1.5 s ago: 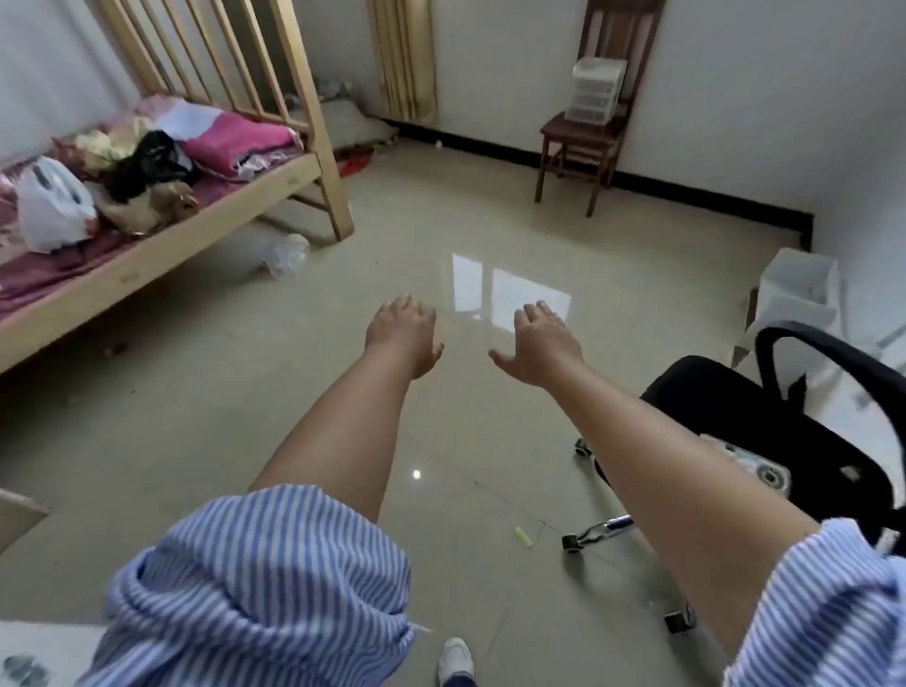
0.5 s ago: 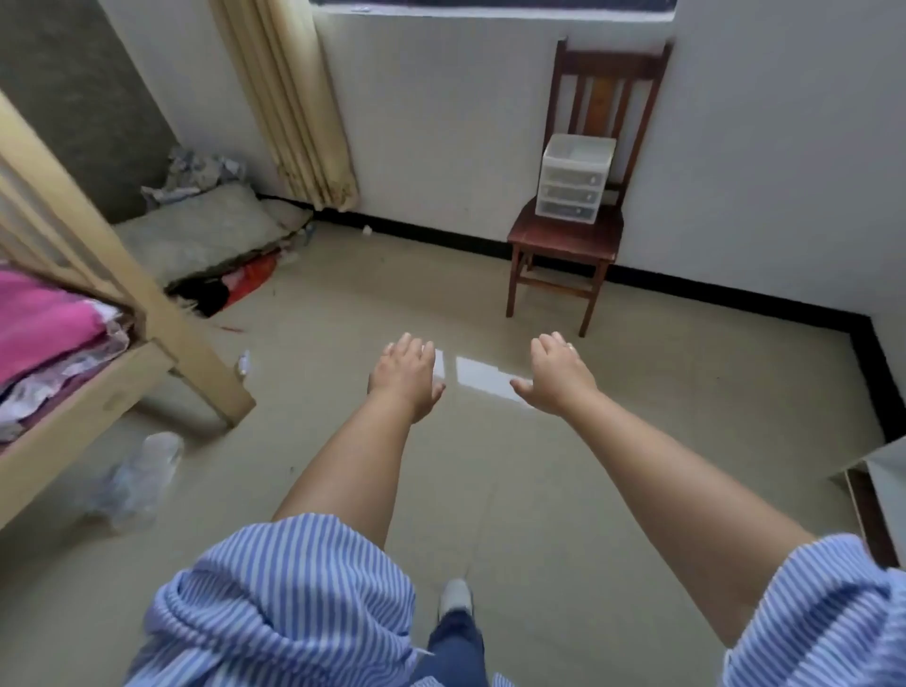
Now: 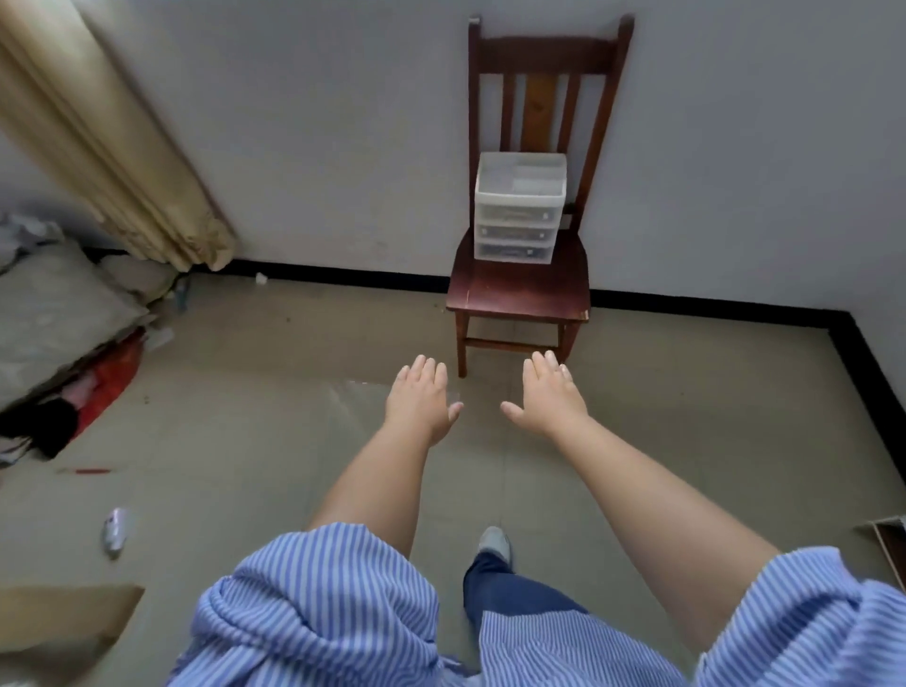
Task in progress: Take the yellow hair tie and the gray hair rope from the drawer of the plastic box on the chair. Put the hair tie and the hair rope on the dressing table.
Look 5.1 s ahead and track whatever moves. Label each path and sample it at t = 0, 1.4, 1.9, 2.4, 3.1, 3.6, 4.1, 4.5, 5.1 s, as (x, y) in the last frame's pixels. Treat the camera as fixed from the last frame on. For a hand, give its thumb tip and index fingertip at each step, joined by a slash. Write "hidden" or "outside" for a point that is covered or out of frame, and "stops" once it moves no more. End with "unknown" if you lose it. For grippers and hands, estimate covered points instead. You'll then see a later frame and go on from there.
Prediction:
clear plastic drawer: (512, 252) (520, 247) (518, 239) (515, 243) (513, 219) (530, 196) hidden hidden hidden
yellow hair tie: hidden hidden (495, 226) (491, 248) (467, 228) (405, 351) (239, 683) outside hidden
gray scrunchie hair rope: hidden hidden (520, 225) (519, 232) (556, 241) (594, 249) outside outside hidden
left hand: (458, 395)/(436, 355) (480, 233)/(480, 209) (488, 245)/(503, 236) (490, 252)/(490, 253) (464, 224)/(458, 230) (582, 231)/(585, 236) outside outside unknown
right hand: (503, 398)/(530, 353) (508, 240)/(514, 241) (505, 257)/(507, 254) (525, 250)/(525, 253) (507, 235)/(506, 240) (595, 258)/(601, 271) outside outside unknown

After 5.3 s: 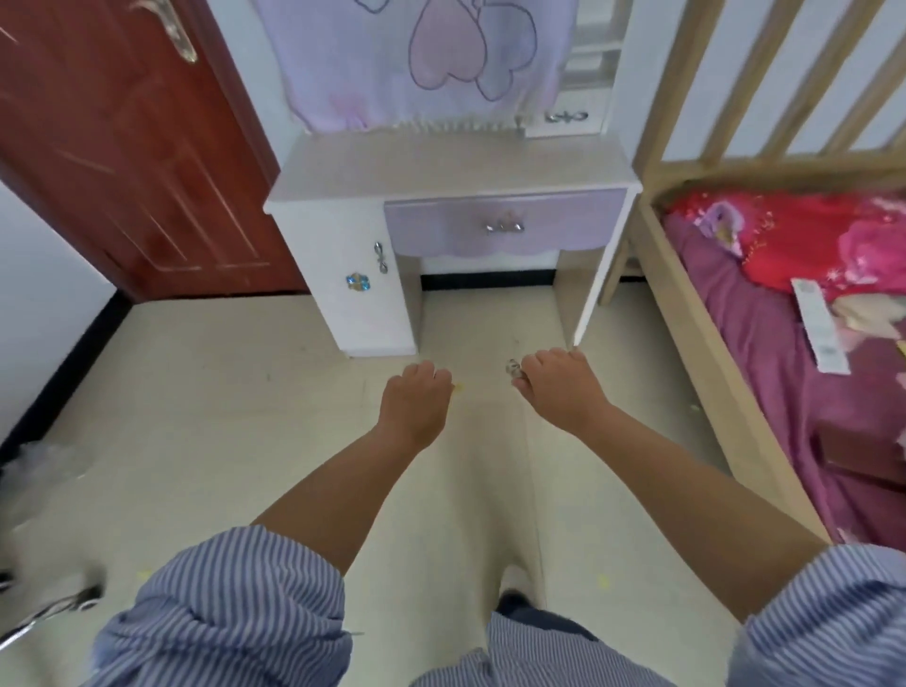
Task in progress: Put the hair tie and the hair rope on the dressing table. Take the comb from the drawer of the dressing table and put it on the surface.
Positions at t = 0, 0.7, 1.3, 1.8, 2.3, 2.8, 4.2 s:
yellow hair tie: (456, 387) (433, 169) (447, 149) stops
gray scrunchie hair rope: (514, 370) (484, 165) (471, 147) stops
purple-fronted wooden drawer: (504, 224) (504, 224) (504, 224) (504, 224) (516, 229) (520, 234) (507, 289)
teal wide-tooth comb: hidden hidden hidden hidden hidden (453, 215) (453, 267)
teal rat-tail comb: hidden hidden hidden hidden hidden (494, 215) (467, 243)
left hand: (437, 382)/(434, 383) (424, 158)/(421, 169) (443, 149)/(443, 154) (451, 183)/(449, 176) (465, 231)/(459, 205) (468, 241)/(461, 234) (433, 264)/(432, 263)
right hand: (516, 366)/(529, 366) (492, 159)/(493, 164) (479, 154)/(477, 151) (506, 165)/(505, 162) (511, 238)/(512, 235) (518, 255)/(519, 253) (491, 253)/(492, 255)

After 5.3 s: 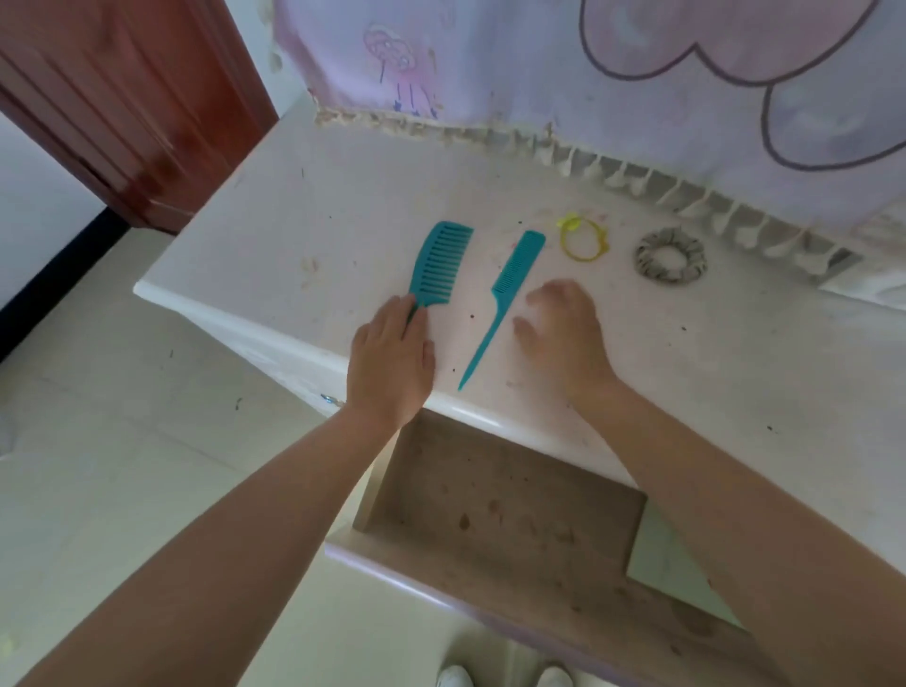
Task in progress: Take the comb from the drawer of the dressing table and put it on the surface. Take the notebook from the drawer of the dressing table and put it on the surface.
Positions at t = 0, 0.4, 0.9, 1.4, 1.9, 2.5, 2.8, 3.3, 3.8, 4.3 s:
purple-fronted wooden drawer: (566, 545) (566, 545) (566, 545) (566, 545) (566, 545) (566, 545) (566, 545) (656, 586) (676, 564) (685, 523)
teal wide-tooth comb: (433, 276) (401, 242) (397, 259) stops
teal rat-tail comb: (504, 297) (481, 277) (478, 284) stops
green cartoon notebook: (677, 564) (677, 564) (697, 565) (716, 567) (684, 585) (867, 463) (827, 407) stops
left hand: (423, 335)/(415, 302) (393, 295)/(386, 260) (383, 303)/(368, 287) (641, 565)/(625, 520) (637, 564)/(608, 552) (704, 487)/(679, 443) (699, 568)/(663, 464) (630, 680)/(633, 578) (640, 610)/(674, 465) (647, 545)/(639, 489)
right hand: (516, 318)/(528, 291) (453, 323)/(467, 297) (511, 341)/(525, 325) (733, 576)/(796, 551) (758, 604)/(769, 577) outside (865, 555)/(844, 579) outside/(797, 676) outside/(875, 573) (844, 658)/(886, 587)

